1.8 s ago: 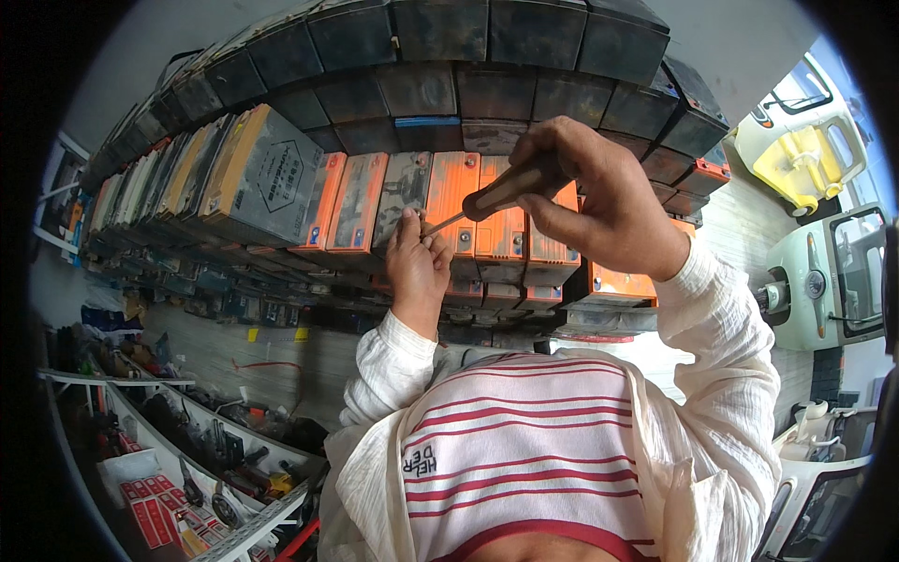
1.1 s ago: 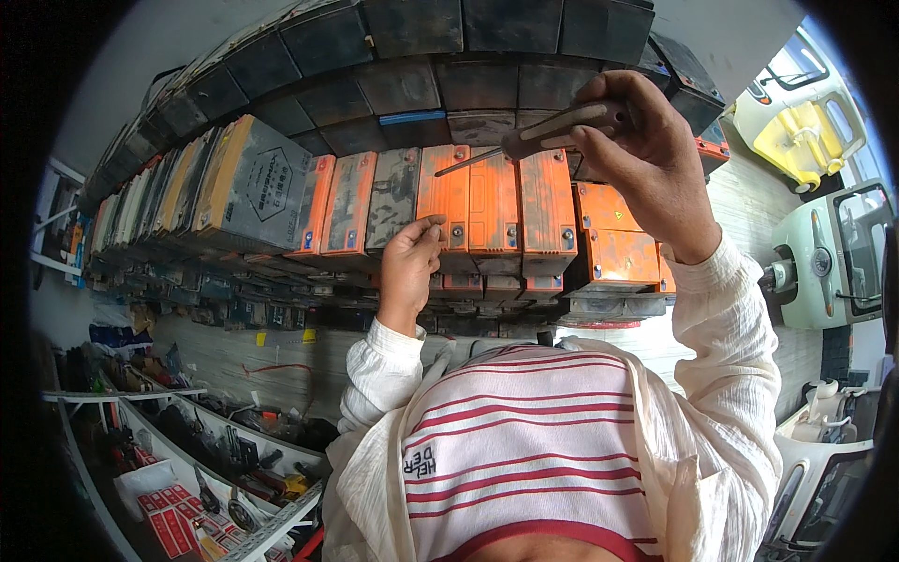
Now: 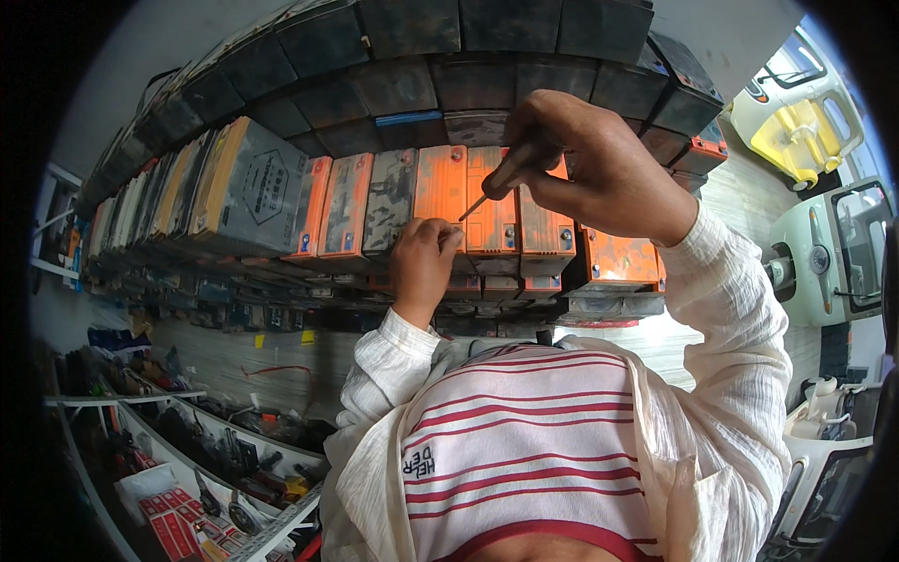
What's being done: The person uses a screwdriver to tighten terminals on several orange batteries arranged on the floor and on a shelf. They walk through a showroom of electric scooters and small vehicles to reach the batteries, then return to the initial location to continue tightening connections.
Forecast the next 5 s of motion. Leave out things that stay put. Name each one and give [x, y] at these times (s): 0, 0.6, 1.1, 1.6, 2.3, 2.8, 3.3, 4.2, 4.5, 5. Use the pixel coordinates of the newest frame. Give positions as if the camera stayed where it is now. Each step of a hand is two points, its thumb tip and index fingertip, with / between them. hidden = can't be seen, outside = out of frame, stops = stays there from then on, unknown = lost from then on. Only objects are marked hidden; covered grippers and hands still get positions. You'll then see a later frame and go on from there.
brown-handled screwdriver: [503, 180] [465, 188] [461, 189] [460, 190] [456, 192] [445, 191] stops
handful of small metal screws: hidden hidden hidden hidden hidden hidden hidden hidden [382, 225] [337, 234]
left hand: [455, 235]/[445, 231] [461, 235]/[453, 233] [461, 236]/[453, 231] [458, 235]/[453, 232] [458, 236]/[452, 232] [456, 235]/[452, 233] [443, 227]/[447, 227] [382, 209]/[394, 189] [376, 220]/[389, 201] [323, 235]/[334, 227]
right hand: [543, 173]/[526, 148] [480, 184]/[462, 152] [475, 180]/[451, 147] [476, 177]/[449, 146] [483, 173]/[454, 152] [440, 167]/[443, 146] [422, 152]/[425, 132] [424, 148]/[437, 130] [443, 150]/[451, 127] [419, 166]/[436, 134]

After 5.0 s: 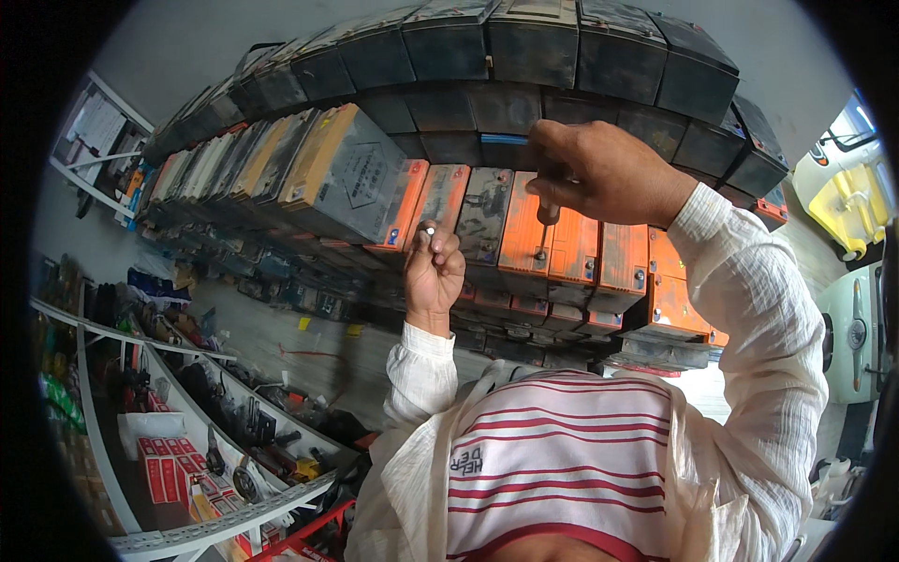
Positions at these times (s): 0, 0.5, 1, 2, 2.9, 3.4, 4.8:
handful of small metal screws: [430, 235] [419, 252] [427, 261] [442, 260] hidden hidden hidden
left hand: [417, 233]/[428, 227] [404, 238]/[409, 237] [419, 238]/[421, 220] [433, 235]/[449, 228] [476, 202]/[493, 210] stops
right hand: [534, 187]/[551, 162] [539, 171]/[554, 153] [539, 177]/[554, 160] [534, 179]/[540, 162] [532, 183]/[546, 161] [531, 194]/[530, 165] [539, 184]/[546, 159]

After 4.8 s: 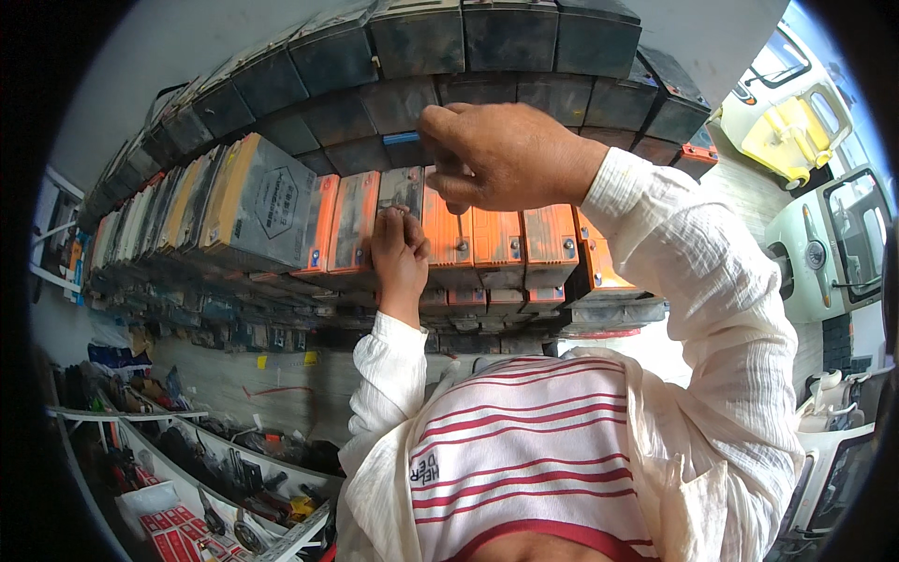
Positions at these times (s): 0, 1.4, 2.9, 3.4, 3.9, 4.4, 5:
brown-handled screwdriver: [457, 201] [462, 207] [456, 181] [543, 199] [541, 199] [551, 193] [545, 197]
right hand: [438, 174]/[442, 147] [445, 186]/[466, 159] [449, 160]/[469, 131] [543, 168]/[566, 159] [546, 167]/[565, 154] [560, 157]/[584, 153] [556, 179]/[562, 159]

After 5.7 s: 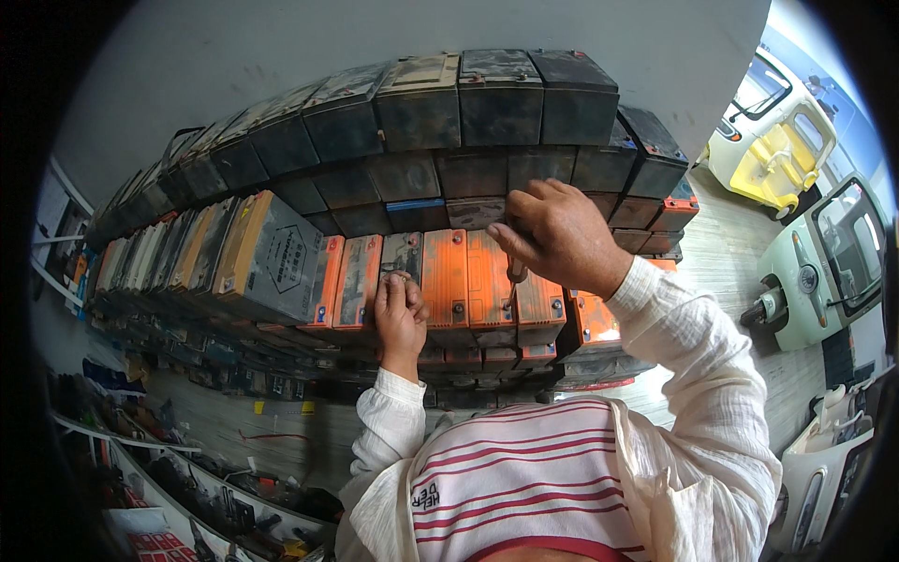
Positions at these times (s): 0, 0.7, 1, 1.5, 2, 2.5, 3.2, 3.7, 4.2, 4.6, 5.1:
left hand: [392, 275]/[406, 279] [391, 275]/[406, 278] [440, 269]/[451, 269] [486, 270]/[483, 265] [477, 262]/[472, 262] [463, 260]/[467, 264] [455, 255]/[464, 262] stops
right hand: [499, 225]/[520, 210] [487, 212]/[496, 240] [474, 239]/[490, 256] [487, 263]/[506, 275] [500, 232]/[519, 217] [509, 259]/[506, 235] [518, 247]/[504, 235] [509, 257]/[505, 233] [520, 248]/[514, 226] [526, 247]/[520, 219] [507, 257]/[506, 228]

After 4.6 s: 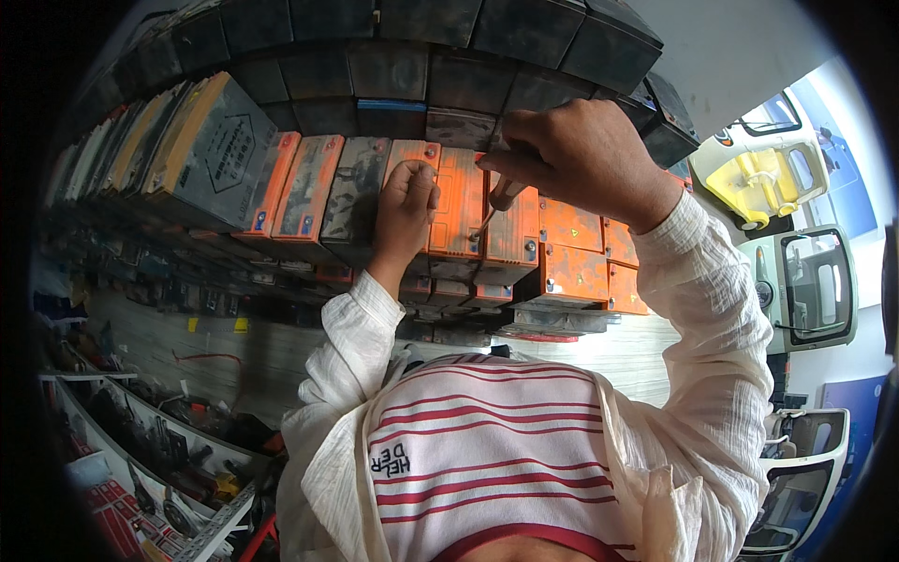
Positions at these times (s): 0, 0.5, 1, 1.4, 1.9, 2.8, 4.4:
right hand: [522, 174]/[520, 141] [505, 178]/[510, 143] [521, 168]/[518, 143] [532, 186]/[538, 155] [519, 190]/[511, 154] [532, 180]/[533, 155] [517, 186]/[525, 155]

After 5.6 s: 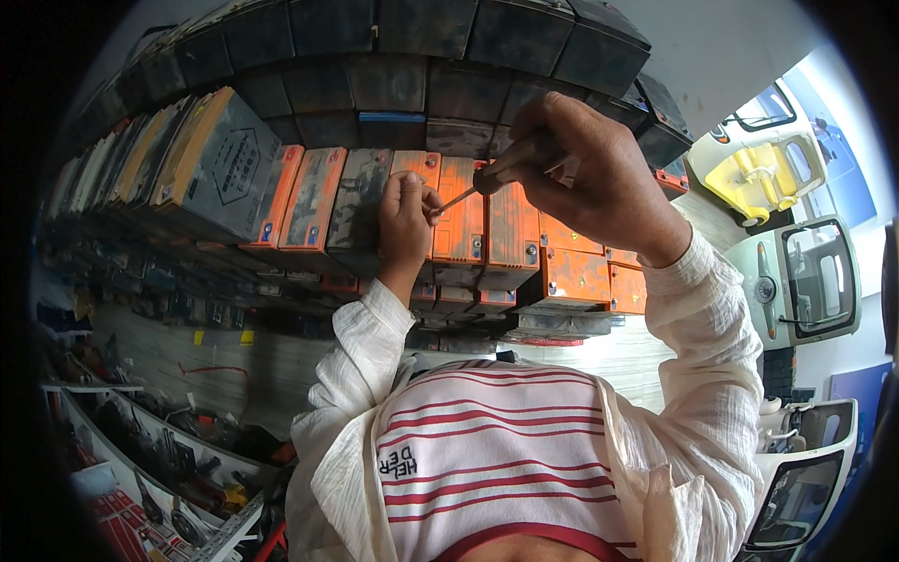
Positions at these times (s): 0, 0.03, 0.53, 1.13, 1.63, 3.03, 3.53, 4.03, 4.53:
brown-handled screwdriver: [494, 177] [494, 177] [487, 170] [497, 147] [534, 165] [587, 205] [579, 261] stops
left hand: [411, 174]/[426, 184] [409, 174]/[425, 183] [400, 173]/[418, 182] [395, 172]/[411, 185] [421, 179]/[428, 179] [470, 250]/[468, 241] [466, 247]/[463, 240] [457, 250]/[456, 240] [448, 248]/[443, 238]
right hand: [531, 174]/[526, 141] [529, 176]/[525, 142] [525, 169]/[527, 135] [543, 139]/[550, 109] [573, 152]/[575, 127] [638, 209]/[641, 199] [617, 275]/[614, 273] [614, 268]/[610, 265] [612, 267]/[605, 265]

